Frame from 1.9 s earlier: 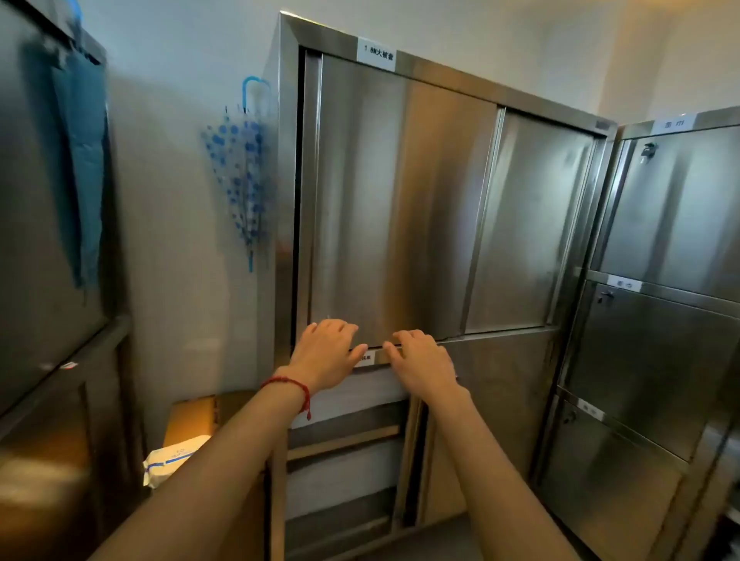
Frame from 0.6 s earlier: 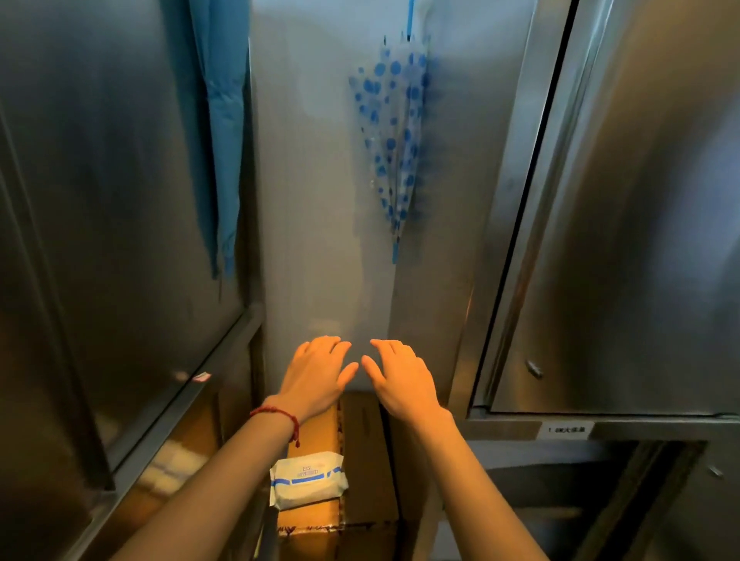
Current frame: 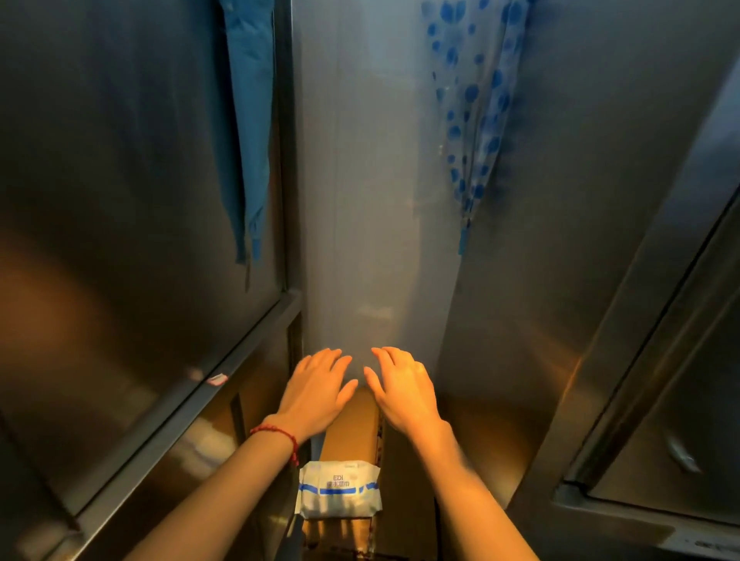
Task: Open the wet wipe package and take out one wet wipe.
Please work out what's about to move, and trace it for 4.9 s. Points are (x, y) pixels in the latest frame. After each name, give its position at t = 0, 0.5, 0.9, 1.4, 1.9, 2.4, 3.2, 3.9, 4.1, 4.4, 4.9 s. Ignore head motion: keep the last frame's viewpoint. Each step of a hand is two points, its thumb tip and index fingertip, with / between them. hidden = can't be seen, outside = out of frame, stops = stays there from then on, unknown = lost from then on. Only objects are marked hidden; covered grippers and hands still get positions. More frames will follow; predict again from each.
left hand: (355, 373)/(350, 346) (341, 398)/(339, 372) (332, 438)/(329, 413) (320, 491)/(318, 464) (314, 509)/(311, 474) (314, 520)/(310, 484) (313, 524)/(310, 487) (313, 527)/(311, 491) (313, 529)/(311, 491) (315, 530)/(311, 491) (324, 505)/(317, 467)
right hand: (366, 361)/(373, 339) (348, 395)/(352, 376) (337, 444)/(342, 426) (337, 481)/(342, 463) (333, 507)/(338, 482) (334, 526)/(337, 489) (334, 522)/(336, 488) (332, 500)/(337, 472) (331, 490)/(336, 461) (330, 485)/(334, 451) (323, 456)/(333, 433)

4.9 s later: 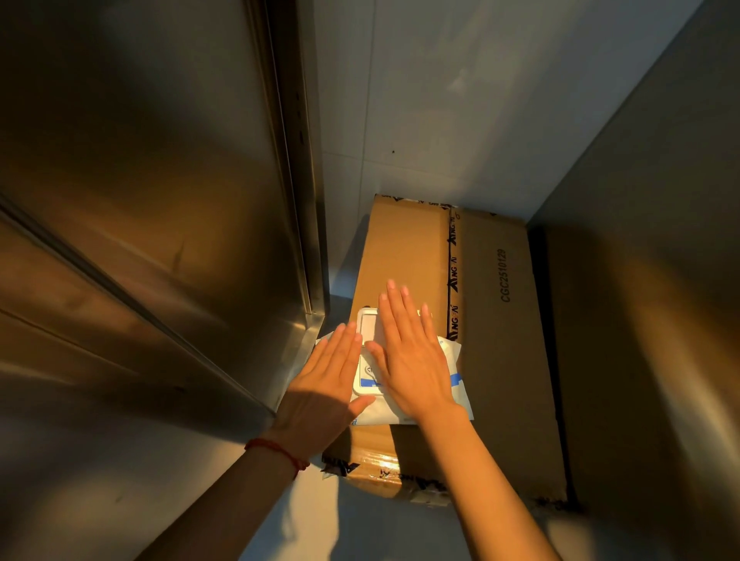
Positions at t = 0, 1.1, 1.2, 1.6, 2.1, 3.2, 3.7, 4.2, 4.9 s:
white and blue wet wipe package: (379, 377) (385, 377) (385, 377) (384, 375) (382, 360) stops
left hand: (367, 406)/(352, 344) (379, 380)/(363, 328) (379, 378)/(363, 327) (375, 375)/(366, 328) (367, 360)/(366, 306) (364, 365)/(364, 308) stops
right hand: (364, 333)/(381, 289) (367, 380)/(375, 338) (365, 378)/(375, 338) (368, 383)/(376, 368) (366, 369)/(373, 337) (419, 402)/(425, 369) (419, 409)/(415, 369) (426, 413)/(425, 378) (399, 403)/(413, 366)

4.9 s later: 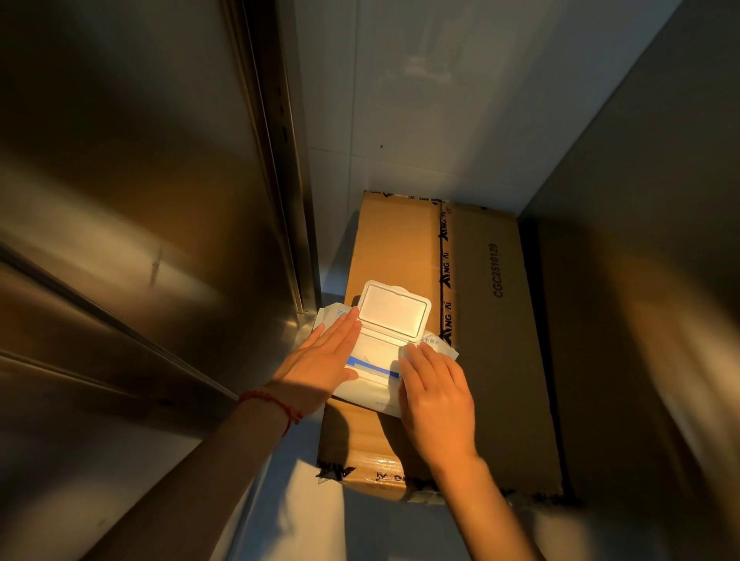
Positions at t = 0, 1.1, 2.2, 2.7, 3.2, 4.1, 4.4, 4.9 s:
right hand: (394, 404)/(407, 366) (333, 412)/(339, 353) (371, 419)/(380, 370) (372, 413)/(389, 377) (370, 414)/(387, 377) (378, 413)/(389, 369) (378, 408)/(391, 369) (375, 407)/(388, 367)

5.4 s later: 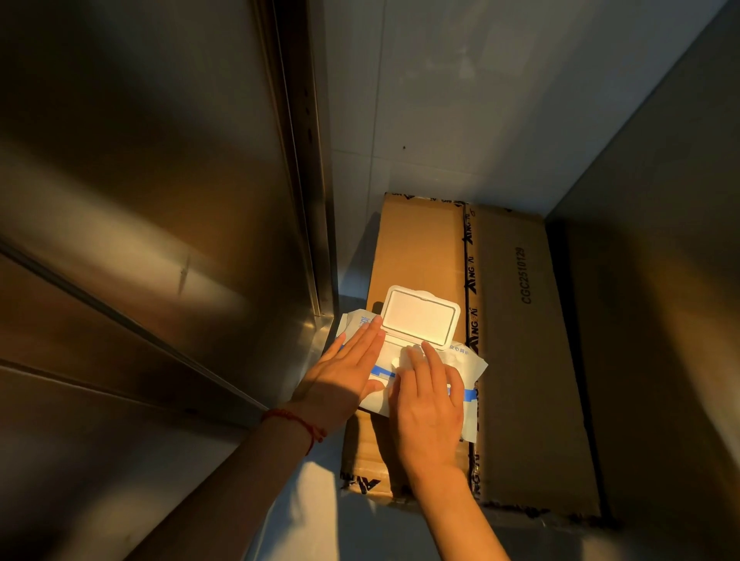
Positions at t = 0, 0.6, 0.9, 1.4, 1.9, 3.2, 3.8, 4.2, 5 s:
white wet wipe: hidden hidden hidden hidden hidden (404, 360) (398, 358) (414, 366) (429, 390)
left hand: (383, 371)/(383, 317) (383, 399)/(380, 351) (384, 399)/(379, 349) (382, 400)/(379, 351) (378, 407)/(379, 353) (389, 368)/(380, 317) (384, 367)/(374, 314) (382, 368)/(370, 313) (394, 386)/(383, 320)
right hand: (396, 403)/(410, 368) (399, 393)/(409, 363) (397, 383)/(410, 350) (401, 394)/(416, 363) (399, 353)/(411, 343) (401, 383)/(413, 372) (410, 369)/(411, 363) (422, 383)/(426, 370) (444, 420)/(435, 393)

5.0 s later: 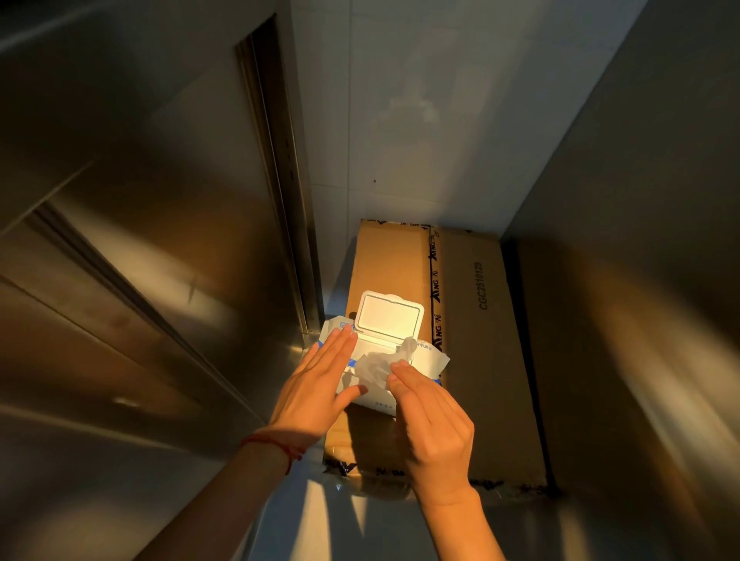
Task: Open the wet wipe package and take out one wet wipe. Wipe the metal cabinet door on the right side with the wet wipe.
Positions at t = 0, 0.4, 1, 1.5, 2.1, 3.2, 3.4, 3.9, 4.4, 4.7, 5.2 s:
white wet wipe: (384, 367) (382, 366) (395, 364) (410, 372) (486, 418) hidden hidden hidden hidden hidden hidden
left hand: (365, 376)/(354, 320) (371, 381)/(370, 328) (385, 375)/(391, 318) (395, 360)/(414, 324) (446, 407)/(491, 371) unknown
right hand: (392, 384)/(392, 371) (387, 387)/(390, 372) (400, 375)/(405, 362) (424, 384)/(416, 355) (468, 437)/(489, 382) unknown

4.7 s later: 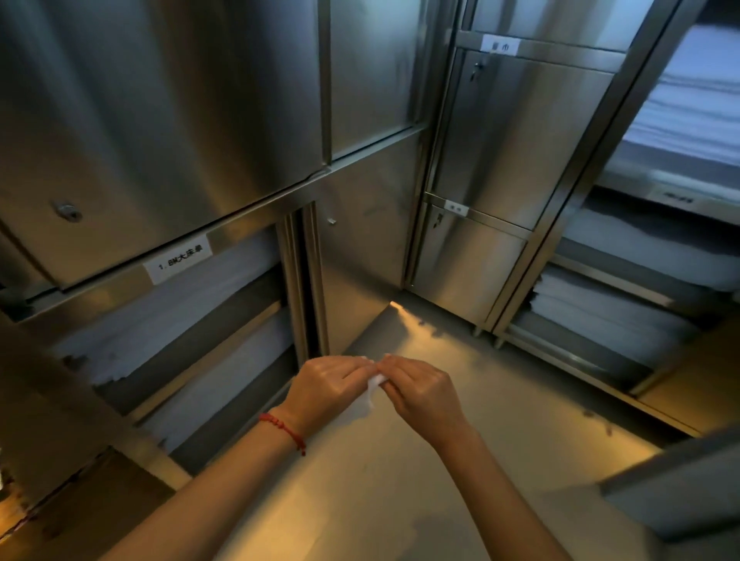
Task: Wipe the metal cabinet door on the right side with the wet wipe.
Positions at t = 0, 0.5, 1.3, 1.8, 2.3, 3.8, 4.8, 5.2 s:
white wet wipe: (372, 389) (405, 329) (453, 303) (487, 277) (503, 255) (488, 164) (484, 141) (485, 102)
left hand: (381, 374)/(377, 368) (399, 319)/(399, 307) (439, 313)/(452, 282) (476, 280)/(487, 263) (488, 267)/(501, 249) (488, 171)/(486, 163) (479, 155)/(484, 140) (485, 109)/(485, 100)
right hand: (385, 378)/(381, 366) (419, 327)/(420, 320) (447, 299)/(453, 290) (492, 272)/(495, 263) (507, 253)/(514, 238) (484, 176)/(487, 160) (482, 154)/(485, 141) (483, 117)/(486, 103)

